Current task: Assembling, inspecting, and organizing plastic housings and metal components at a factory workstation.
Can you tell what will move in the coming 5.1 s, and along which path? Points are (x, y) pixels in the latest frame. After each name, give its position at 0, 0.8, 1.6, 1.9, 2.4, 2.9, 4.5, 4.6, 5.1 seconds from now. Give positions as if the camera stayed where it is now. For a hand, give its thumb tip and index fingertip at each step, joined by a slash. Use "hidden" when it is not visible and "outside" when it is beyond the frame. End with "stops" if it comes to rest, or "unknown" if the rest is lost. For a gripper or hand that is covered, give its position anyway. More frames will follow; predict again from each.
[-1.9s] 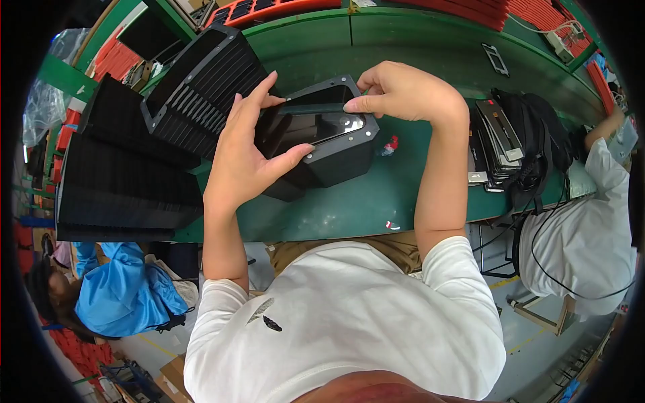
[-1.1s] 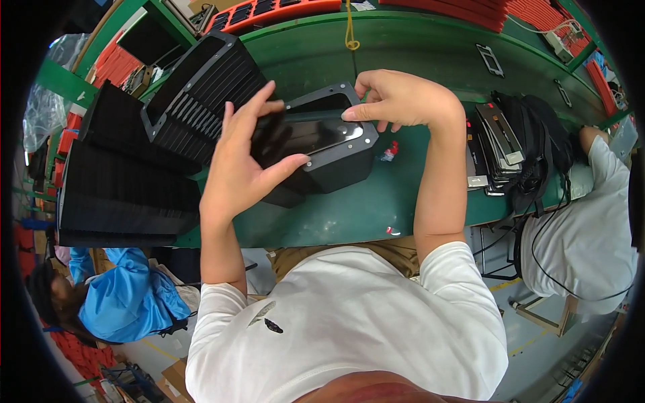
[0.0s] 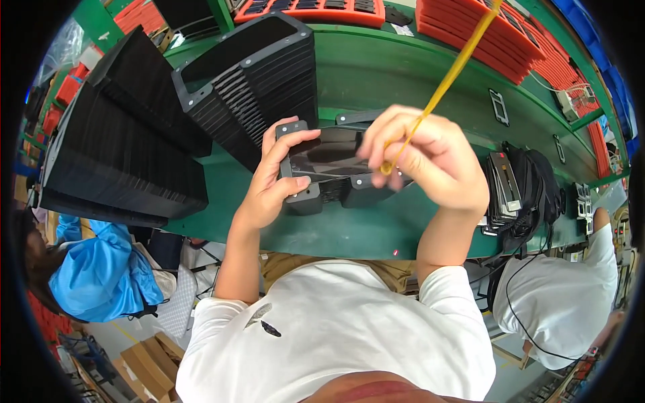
short stack of black fixture trays: (348, 191) (346, 179) (340, 169) (340, 169) (346, 165) (343, 163) (386, 188) (387, 188) (402, 176)
stack of loaded black fixture trays: (254, 96) (254, 96) (254, 96) (254, 96) (254, 96) (254, 96) (268, 123) (277, 121) (300, 105)
thin pick tool on yellow cord: (386, 169) (325, 210) (419, 154) (458, 116) (389, 36) (403, 96) (391, 82) stops
glossy phone screen: (333, 153) (346, 153) (237, 44) (234, 45) (234, 45) (234, 45) (254, 72) (261, 71) (294, 54)
black fixture tray: (348, 179) (361, 179) (251, 56) (248, 56) (248, 56) (248, 56) (260, 99) (272, 104) (306, 83)
black fixture tray: hidden hidden (339, 157) (339, 157) (347, 159) (346, 156) (400, 180) (400, 181) (417, 173)
left hand: (306, 190)/(317, 140) (308, 210)/(314, 147) (210, 99)/(189, 54) (213, 85)/(161, 44) (285, 153)/(294, 133) (213, 200)/(214, 189) (290, 175)/(251, 139) (299, 175)/(258, 142) (282, 142)/(261, 129)
right hand: (396, 139)/(378, 151) (332, 246)/(343, 234) (448, 181)/(437, 188) (464, 107)/(445, 112) (433, 93)/(424, 80) (423, 95)/(420, 88) (420, 225)/(439, 198) (421, 225)/(440, 200) (346, 184)/(406, 127)

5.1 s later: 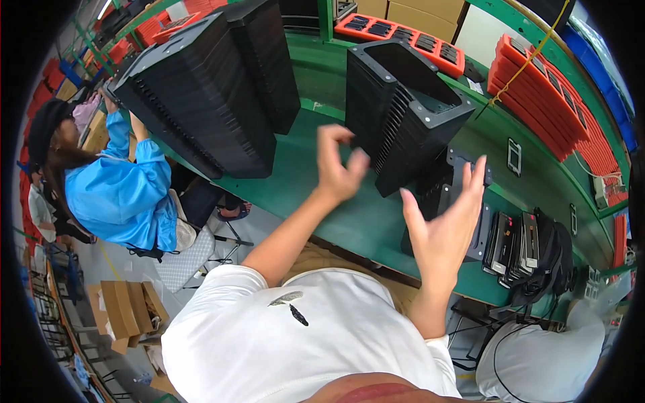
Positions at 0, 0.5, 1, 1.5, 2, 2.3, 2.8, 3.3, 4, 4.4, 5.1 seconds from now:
stack of loaded black fixture trays: (403, 116) (390, 126) (369, 112) (343, 102) (341, 96) (319, 78) (326, 74) (311, 76) (276, 83) stops
tall stack of empty black fixture trays: (197, 101) (197, 101) (197, 101) (214, 112) (224, 113) (230, 114) (198, 93) stops
black cover pad: (247, 9) (247, 9) (247, 9) (247, 9) (247, 9) (247, 9) (247, 9) (208, 20) (193, 24) (192, 24) outside
glossy phone screen: (411, 76) (398, 84) (374, 77) (344, 69) (335, 63) hidden hidden hidden hidden hidden hidden
black fixture tray: (413, 101) (395, 104) (371, 97) (342, 86) (336, 81) (316, 58) hidden hidden hidden hidden hidden
left hand: (365, 144)/(349, 127) (338, 126)/(346, 134) (299, 194)/(291, 165) (190, 170)/(192, 159) (199, 186)/(213, 169) (202, 178)/(214, 168) (146, 53)/(146, 32) (180, 40)/(201, 18) (169, 40)/(190, 17) (170, 38)/(189, 15) (154, 20)/outside
right hand: (417, 190)/(476, 158) (395, 162)/(450, 145) (365, 161)/(402, 148) (389, 115)/(379, 109) (365, 112)/(354, 103) (325, 99)/(320, 89) (332, 99)/(323, 99) (338, 102)/(329, 103) outside/(258, 10) (204, 10)/(208, 29) outside

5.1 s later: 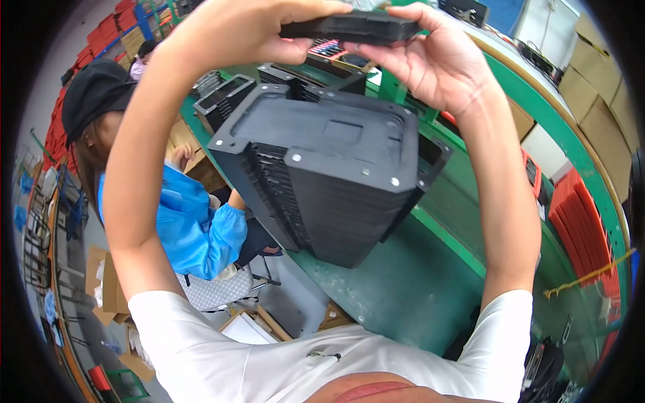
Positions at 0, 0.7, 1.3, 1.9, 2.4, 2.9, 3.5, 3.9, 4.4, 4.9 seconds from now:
short stack of black fixture trays: (497, 337) (497, 337) (497, 337) (497, 337) (497, 337) (497, 337) (497, 337) (499, 344) (431, 281) (445, 292)
tall stack of empty black fixture trays: (317, 176) (317, 176) (319, 209) (318, 212) (319, 213) (320, 210) (325, 215) stops
black cover pad: (351, 27) (472, 146) (460, 141) (428, 132) (421, 146) (428, 153) stops
silver metal phone frame: (539, 271) (539, 271) (539, 271) (539, 271) (539, 271) (539, 271) (539, 271) (539, 271) (539, 271) (502, 244)
black fixture tray: (509, 342) (509, 342) (509, 342) (509, 342) (509, 342) (509, 342) (509, 342) (498, 333) (435, 273) (445, 284)
left hand: (304, 50)/(353, 9) (334, 188)/(356, 78) (264, 251)/(345, 130) (265, 257)/(343, 135) (263, 265)/(336, 124) (269, 260)/(338, 126) (412, 372)/(453, 334) (497, 292)/(500, 287) (397, 304)/(401, 263) (406, 321)/(408, 275)
right hand: (398, 4)/(356, 16) (514, 159)/(483, 133) (468, 134)/(448, 126) (433, 124)/(411, 119) (431, 136)/(423, 163) (455, 149)/(454, 182) (547, 355)/(541, 339) (484, 376)/(496, 360) (513, 285)/(506, 281) (504, 224)/(507, 222)

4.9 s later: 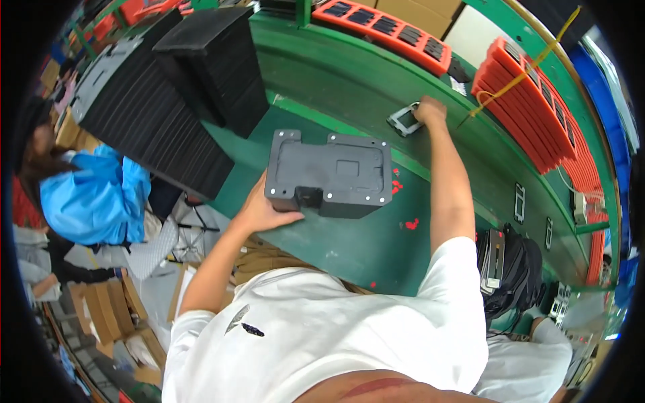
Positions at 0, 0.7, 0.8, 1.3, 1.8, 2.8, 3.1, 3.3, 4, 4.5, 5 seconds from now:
short stack of black fixture trays: (329, 176) (323, 184) (323, 184) (339, 171) (342, 183) stops
thin pick tool on yellow cord: (465, 120) (465, 120) (465, 120) (465, 120) (465, 120) (465, 120) (465, 120) (465, 120) (465, 120) (465, 120) (430, 155)
silver metal phone frame: (406, 120) (323, 168) (322, 171) (354, 164) stops
glossy phone screen: (459, 254) (459, 254) (459, 254) (465, 241) (401, 244) (291, 216) (291, 209) (311, 214) (347, 144) (356, 147) (359, 155)
black fixture tray: (329, 168) (320, 172) (320, 175) (343, 164) (351, 171) stops
left hand: (297, 218)/(284, 167) (305, 223)/(277, 149) (305, 225)/(278, 150) (304, 211)/(302, 157) (290, 260)/(307, 218) (278, 252)/(305, 203) (255, 221)/(306, 204) (272, 224)/(321, 220) (328, 168)/(343, 113) (337, 169)/(353, 108) (341, 173)/(361, 114)
right hand: (413, 105)/(417, 103) (353, 163)/(366, 166) (350, 166)/(362, 170) (453, 242)/(461, 238) (392, 270)/(399, 257) (423, 216)/(421, 218) (431, 191)/(435, 191) (425, 233)/(432, 222) (434, 176)/(429, 160) (406, 152)/(403, 164) (434, 145)/(425, 154)

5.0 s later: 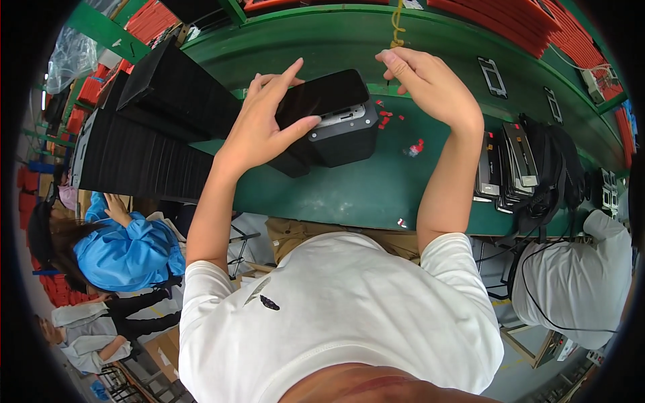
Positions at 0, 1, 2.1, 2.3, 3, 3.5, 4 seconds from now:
short stack of black fixture trays: (328, 141) (330, 140) (324, 143) (328, 148) (316, 140) (324, 133) (342, 127)
thin pick tool on yellow cord: (391, 66) (411, 51) (411, 51) (382, 21) (283, 145) (424, 45) (381, 29)
silver metal phone frame: (492, 77) (492, 77) (492, 77) (492, 77) (492, 77) (462, 63) (450, 58)
glossy phone screen: (321, 98) (322, 112) (318, 110) (316, 115) (307, 105) (267, 117) (267, 120)
black fixture tray: (335, 127) (336, 127) (328, 130) (331, 135) (315, 114) (270, 114) (268, 123)
left hand: (312, 122)/(302, 62) (313, 131)/(300, 64) (283, 138)/(289, 107) (292, 146)/(292, 107) (283, 144)/(280, 95) (267, 148)/(252, 120) (324, 167)/(297, 127)
right hand: (384, 54)/(389, 70) (356, 97)/(382, 106) (397, 22)/(406, 20) (405, 13)/(394, 6) (300, 170)/(315, 173) (440, 28)/(426, 40) (446, 60)/(450, 62)

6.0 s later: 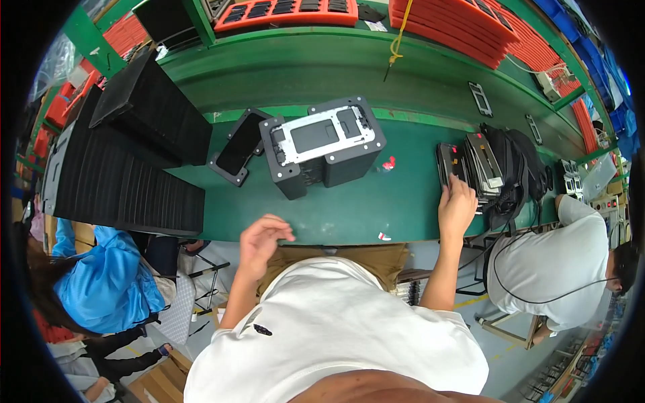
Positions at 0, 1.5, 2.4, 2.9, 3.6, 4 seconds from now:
short stack of black fixture trays: (322, 153) (322, 153) (322, 153) (342, 162) (323, 163) (317, 167)
thin pick tool on yellow cord: (389, 68) (389, 68) (389, 68) (389, 68) (389, 68) (350, 87)
glossy phone screen: (450, 168) (329, 193) (325, 124) (324, 135) (320, 132) (323, 139)
left hand: (268, 236)/(278, 216) (285, 200)/(329, 184) (328, 147)/(318, 86) (320, 154)/(311, 89) (281, 140)/(283, 111) (286, 146)/(294, 119)
right hand: (449, 185)/(455, 175) (352, 214)/(342, 191) (374, 109)/(361, 93) (362, 122)/(356, 98) (383, 89)/(385, 76) (364, 75)/(340, 92)

